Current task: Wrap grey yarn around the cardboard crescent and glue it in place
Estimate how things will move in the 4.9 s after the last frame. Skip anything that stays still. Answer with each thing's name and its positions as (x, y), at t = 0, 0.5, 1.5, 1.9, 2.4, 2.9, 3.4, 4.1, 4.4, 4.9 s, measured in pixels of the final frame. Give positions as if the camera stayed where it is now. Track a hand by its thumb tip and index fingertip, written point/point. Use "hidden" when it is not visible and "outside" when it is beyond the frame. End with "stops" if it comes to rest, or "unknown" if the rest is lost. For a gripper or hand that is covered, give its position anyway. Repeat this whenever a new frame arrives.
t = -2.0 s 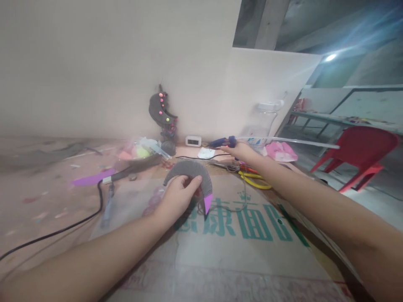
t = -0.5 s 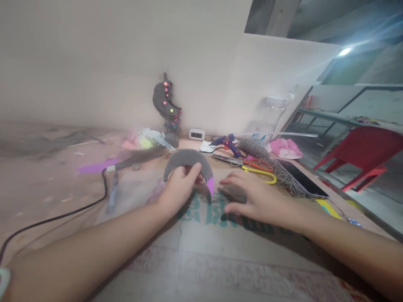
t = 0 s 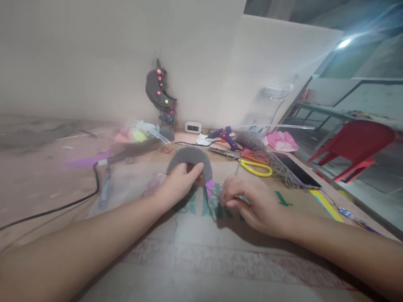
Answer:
grey yarn strand: (215, 200) (221, 173) (216, 194) (216, 203) (220, 182) (209, 199) (216, 207) (218, 185) stops
right hand: (229, 200)/(230, 205) (232, 173)/(232, 165) (219, 200)/(224, 189) (226, 198)/(221, 201) (226, 183)/(224, 171) (221, 199)/(216, 194) (236, 188)/(232, 191) (223, 186)/(228, 181) (219, 189)/(218, 185) (220, 185)/(221, 189)

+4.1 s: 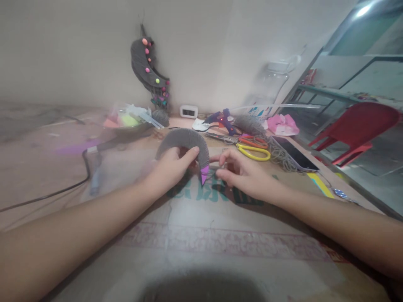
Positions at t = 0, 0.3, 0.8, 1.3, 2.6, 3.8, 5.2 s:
yarn-wrapped crescent with purple tip: (188, 138) (189, 138) (192, 142) (194, 142) (206, 143) (209, 138) (197, 143)
grey yarn strand: (213, 169) (213, 170) (215, 171) (216, 170) (222, 163) (224, 162) (217, 165)
left hand: (200, 147)/(197, 162) (200, 148)/(196, 165) (204, 151)/(200, 167) (205, 154)/(201, 171) (213, 178)/(215, 169) (206, 156)/(209, 164) (207, 157)/(199, 169)
right hand: (218, 170)/(224, 166) (215, 174)/(214, 170) (216, 170)/(217, 173) (216, 169)/(217, 172) (219, 161)/(222, 171) (221, 156)/(223, 166) (216, 166)/(213, 171)

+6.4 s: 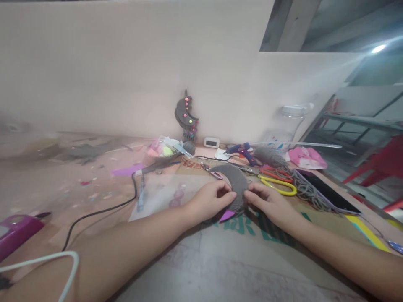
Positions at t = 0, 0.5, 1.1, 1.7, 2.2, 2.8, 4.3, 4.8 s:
yarn-wrapped crescent with purple tip: (235, 177) (230, 174) (227, 171) (224, 169) (224, 170) (225, 174) (214, 165) (212, 163)
grey yarn strand: (244, 201) (245, 198) (237, 205) (240, 195) (241, 198) (244, 199) (239, 211) (239, 211)
left hand: (236, 194)/(230, 200) (233, 186)/(225, 196) (230, 182)/(224, 192) (228, 179)/(222, 191) (230, 181)/(225, 193) (232, 187)/(228, 196) (225, 176)/(221, 176) (220, 173)/(219, 176)
right hand: (242, 192)/(246, 201) (242, 194)/(247, 204) (233, 206)/(235, 208) (239, 197)/(238, 203) (238, 200)/(240, 206) (244, 192)/(243, 199) (247, 206)/(243, 197) (249, 159)/(247, 152)

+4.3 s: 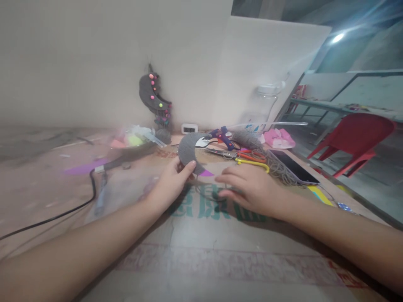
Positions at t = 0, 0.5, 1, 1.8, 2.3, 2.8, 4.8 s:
blue hot glue gun: (220, 134) (219, 135) (222, 127) (242, 174) (238, 179) hidden (236, 177)
right hand: (221, 191)/(218, 182) (227, 143)/(225, 137) (221, 135)/(223, 140) (234, 183)/(236, 185) (229, 185)/(232, 184) unknown

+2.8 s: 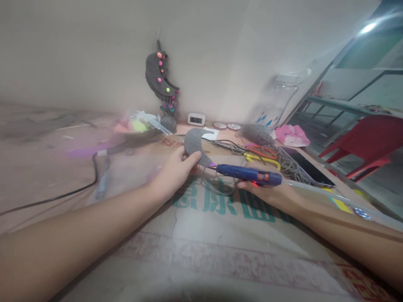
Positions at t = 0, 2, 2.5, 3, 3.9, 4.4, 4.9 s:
blue hot glue gun: hidden (248, 172) (252, 165) (255, 158) (225, 125) (228, 125) (229, 125)
grey yarn strand: (219, 191) (219, 191) (219, 191) (219, 191) (219, 191) (219, 191) (211, 176)

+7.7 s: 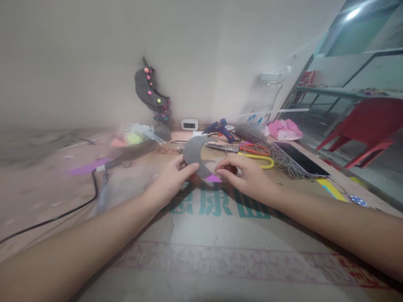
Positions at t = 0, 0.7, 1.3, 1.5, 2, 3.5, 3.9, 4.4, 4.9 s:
yarn-wrapped crescent with purple tip: (192, 152) (196, 160) (195, 147) (195, 147) (195, 148) (197, 149) (199, 150) (195, 147) (194, 146)
grey yarn strand: (212, 172) (217, 162) (215, 172) (215, 172) (216, 169) (219, 168) (217, 169) stops
left hand: (201, 164)/(202, 163) (202, 163)/(194, 148) (208, 177)/(199, 163) (207, 175)/(199, 163) (203, 175)/(200, 163) (207, 178)/(204, 167) (208, 179)/(205, 168) (201, 174)/(201, 163) (203, 175)/(199, 164)
right hand: (218, 171)/(218, 174) (226, 162)/(223, 160) (214, 175)/(219, 185) (214, 176)/(219, 186) (216, 175)/(219, 183) (221, 165)/(226, 175) (217, 169)/(220, 176) (219, 165)/(222, 179) (216, 174)/(222, 184)

